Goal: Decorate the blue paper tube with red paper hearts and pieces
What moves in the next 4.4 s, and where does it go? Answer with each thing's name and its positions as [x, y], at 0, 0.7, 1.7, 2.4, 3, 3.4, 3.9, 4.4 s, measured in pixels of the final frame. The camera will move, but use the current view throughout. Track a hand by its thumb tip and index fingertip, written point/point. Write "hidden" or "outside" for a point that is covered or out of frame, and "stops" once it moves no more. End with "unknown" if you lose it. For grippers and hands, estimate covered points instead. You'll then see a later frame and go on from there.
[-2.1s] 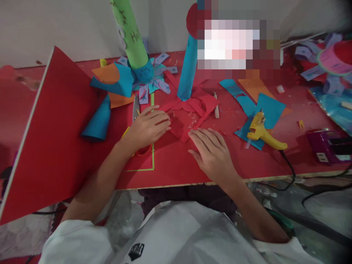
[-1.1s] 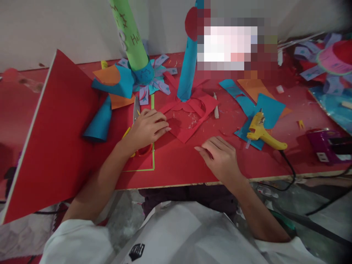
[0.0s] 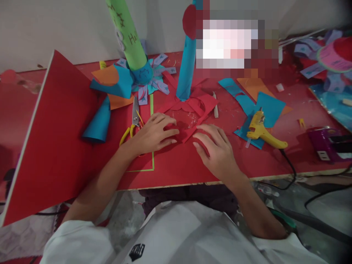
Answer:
red paper with a curved cutout: [190, 128] [190, 128] [190, 128] [190, 128] [190, 128] [189, 128] [189, 125] [187, 121]
left hand: [174, 140]/[179, 134] [174, 135]/[175, 132] [175, 139]/[179, 135] [176, 140]/[179, 132] [171, 125]/[162, 119] [174, 130]/[167, 122] [171, 130]/[166, 121] [157, 107]/[154, 103]
right hand: [197, 143]/[192, 138] [182, 146]/[182, 131] [190, 148]/[185, 134] [185, 147]/[182, 131] [199, 130]/[202, 136] [216, 92]/[207, 89] [208, 102]/[206, 89] [211, 99]/[211, 83]

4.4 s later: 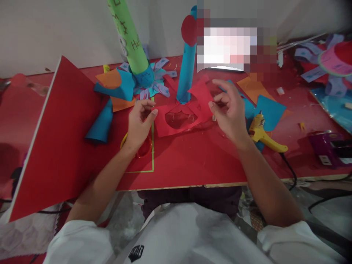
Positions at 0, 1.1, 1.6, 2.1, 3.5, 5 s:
red paper with a curved cutout: [185, 124] [176, 123] [179, 120] [182, 119] [175, 124] [173, 123]
left hand: [157, 110]/[154, 106] [150, 107]/[147, 112] [152, 110]/[151, 114] [169, 122]/[160, 102] [172, 121]/[166, 128] [175, 124]/[166, 129]
right hand: [209, 102]/[210, 87] [203, 108]/[208, 113] [205, 108]/[205, 115] [186, 120]/[189, 113] [174, 127]/[186, 131] [175, 124]/[186, 130]

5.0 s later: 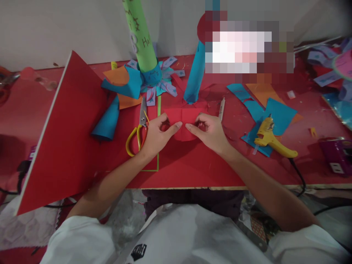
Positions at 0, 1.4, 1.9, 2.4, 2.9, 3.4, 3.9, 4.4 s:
red paper with a curved cutout: [184, 122] [184, 121] [183, 121] [135, 65] outside outside [125, 5] [191, 66]
scissors with yellow and red handles: [142, 124] [142, 124] [142, 124] [142, 124] [142, 122] [150, 116] [210, 102] [210, 108]
left hand: [185, 124]/[174, 128] [185, 124]/[177, 129] [186, 125]/[181, 125] [142, 79]/[135, 81] outside outside [134, 30]/[125, 14] [196, 66]/[179, 72]
right hand: [184, 124]/[194, 130] [186, 124]/[194, 130] [185, 125]/[194, 130] [160, 142]/[154, 145] [143, 142]/[134, 122] [170, 141]/[172, 123] [195, 122]/[198, 126] [205, 124]/[195, 124]

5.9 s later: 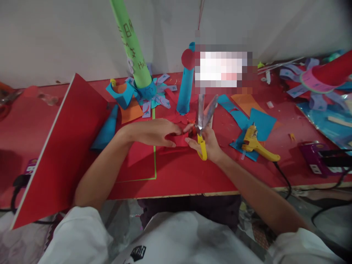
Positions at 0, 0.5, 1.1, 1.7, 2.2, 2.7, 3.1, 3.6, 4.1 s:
red paper with a curved cutout: [180, 138] [176, 126] [188, 115] [150, 64] [143, 58] [162, 73] [160, 73] [160, 72] [167, 79]
scissors with yellow and red handles: [200, 129] [199, 127] [218, 117] [191, 125] [183, 128] [187, 127] stops
left hand: [173, 144]/[173, 141] [175, 114]/[166, 116] [191, 113]/[189, 118] [159, 68]/[147, 91] [155, 66]/[145, 90] [176, 85]/[157, 102] [174, 85]/[156, 103] [177, 88]/[158, 100] [179, 88]/[166, 103]
right hand: [181, 141]/[185, 134] [183, 139]/[188, 132] [193, 126]/[199, 124] [188, 140]/[182, 141] [176, 148]/[184, 147] [180, 145]/[185, 146] [180, 145]/[186, 147] [179, 145]/[186, 148] [185, 146]/[182, 148]

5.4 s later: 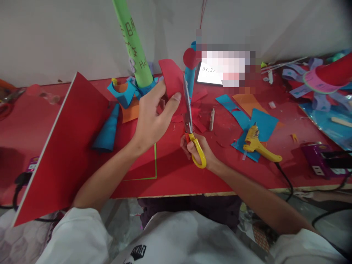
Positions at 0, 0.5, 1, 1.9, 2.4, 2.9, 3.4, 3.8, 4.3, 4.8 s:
red paper with a curved cutout: [174, 84] [180, 89] [179, 94] [185, 91] [188, 95] [191, 96] [190, 101] [187, 102] [185, 101] [183, 105]
left hand: [188, 94]/[175, 103] [191, 100]/[181, 109] [183, 88]/[169, 103] [186, 92]/[178, 101] [190, 98]/[183, 106] [183, 90]/[168, 104] [183, 92]/[162, 105] [182, 93]/[160, 105] stops
right hand: [188, 144]/[183, 147] [189, 143]/[184, 145] [188, 146]/[184, 147] [189, 150]/[186, 153] [182, 151]/[184, 152] [182, 151]/[184, 154] [191, 149]/[183, 148] stops

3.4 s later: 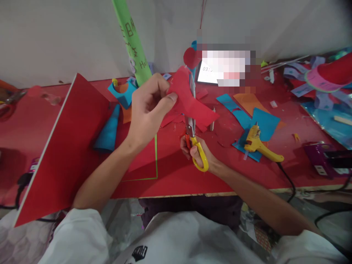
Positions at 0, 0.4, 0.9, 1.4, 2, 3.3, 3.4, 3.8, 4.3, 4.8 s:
red paper with a curved cutout: [190, 101] [187, 102] [185, 101] [184, 105] [184, 108] [186, 111] [183, 112] [164, 93] [180, 129] [194, 136]
scissors with yellow and red handles: [191, 129] [190, 129] [191, 129] [190, 129] [192, 131] [191, 131] [191, 131] [187, 132] [232, 120] [237, 122]
left hand: [183, 92]/[163, 105] [182, 93]/[161, 106] [179, 93]/[159, 103] [180, 93]/[159, 104] [184, 90]/[162, 108] [190, 96]/[169, 107] [190, 94]/[169, 106] [154, 60]/[148, 83] [191, 109]/[181, 116] [196, 124]/[192, 130]
right hand: [191, 149]/[184, 149] [191, 148]/[183, 148] [193, 148]/[183, 149] [193, 149]/[182, 149] [192, 150]/[184, 149] [189, 150]/[183, 150] [190, 151]/[183, 150] [177, 149]/[185, 149] [195, 132]/[198, 132] [197, 129]/[206, 132]

